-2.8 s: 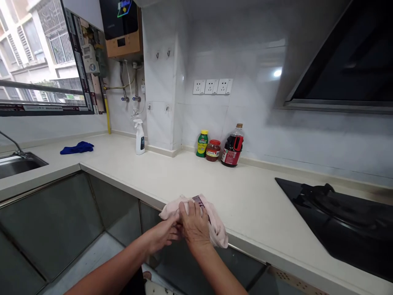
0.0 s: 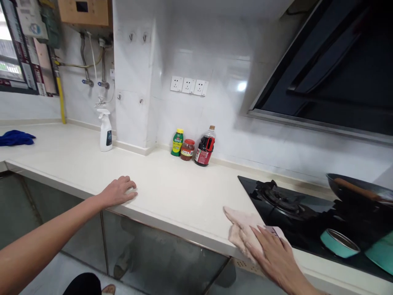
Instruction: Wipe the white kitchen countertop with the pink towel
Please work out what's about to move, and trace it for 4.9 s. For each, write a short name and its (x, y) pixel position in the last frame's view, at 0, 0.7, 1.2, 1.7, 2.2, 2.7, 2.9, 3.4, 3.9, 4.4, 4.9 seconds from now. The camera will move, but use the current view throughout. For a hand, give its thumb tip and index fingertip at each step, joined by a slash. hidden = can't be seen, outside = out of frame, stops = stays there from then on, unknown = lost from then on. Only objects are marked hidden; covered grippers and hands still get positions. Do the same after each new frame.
pink towel: hidden (229, 183) (173, 174) (215, 183) (232, 206) (198, 222) (245, 237) (240, 210) (173, 203) (233, 221) (228, 189)
left hand: (136, 192)/(134, 189) (133, 188)/(135, 184) (135, 188)/(136, 183) (134, 187)/(135, 183) (135, 187)/(135, 182) (131, 185)/(132, 183) (130, 185)/(130, 183) (129, 183)/(130, 183) stops

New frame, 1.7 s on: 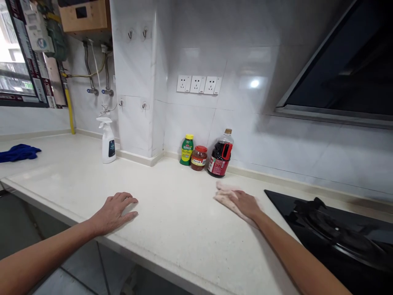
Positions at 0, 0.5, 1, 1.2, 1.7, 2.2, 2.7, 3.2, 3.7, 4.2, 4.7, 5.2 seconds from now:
pink towel: (236, 202) (266, 240) (222, 276) outside (278, 247) (184, 237) (272, 267) (254, 210) (198, 182) (165, 174) (141, 195) (223, 196)
left hand: (135, 212)/(137, 204) (136, 211)/(137, 203) (131, 210)/(133, 204) (130, 209)/(131, 205) (128, 207)/(130, 205) (124, 204)/(126, 205) (125, 207)/(127, 207) (126, 208)/(128, 209) (126, 207)/(129, 205) (123, 206)/(126, 203) (122, 204)/(122, 196) (122, 203)/(123, 199)
right hand: (229, 197)/(227, 196) (247, 233)/(250, 217) (211, 294)/(206, 260) outside/(273, 280) (257, 232)/(261, 222) (165, 237)/(173, 215) (257, 252)/(251, 237) (239, 204)/(240, 201) (189, 181)/(194, 175) (156, 174)/(160, 169) (128, 203)/(130, 191) (209, 188)/(213, 185)

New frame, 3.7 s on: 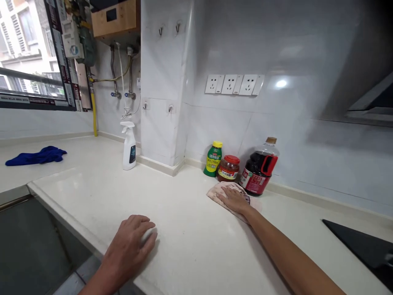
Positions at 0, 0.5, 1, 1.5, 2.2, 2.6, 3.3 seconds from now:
pink towel: (228, 197) (188, 184) (166, 213) (268, 223) (172, 259) outside hidden
left hand: (153, 233)/(156, 229) (149, 230)/(152, 226) (147, 227)/(147, 215) (147, 225)/(147, 219) (139, 216)/(143, 213) (147, 221)/(148, 220) (169, 256)/(172, 237)
right hand: (217, 195)/(222, 188) (178, 185)/(182, 178) (152, 223)/(153, 205) (248, 210)/(250, 205) (152, 269)/(157, 240) outside/(301, 272) unknown

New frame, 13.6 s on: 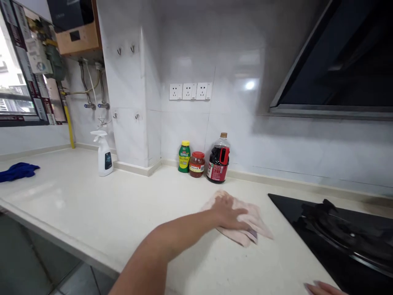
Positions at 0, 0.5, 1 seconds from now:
pink towel: (236, 218) (251, 250) (115, 223)
left hand: (254, 231)/(247, 211) (275, 277)/(261, 239) (131, 225)/(130, 208)

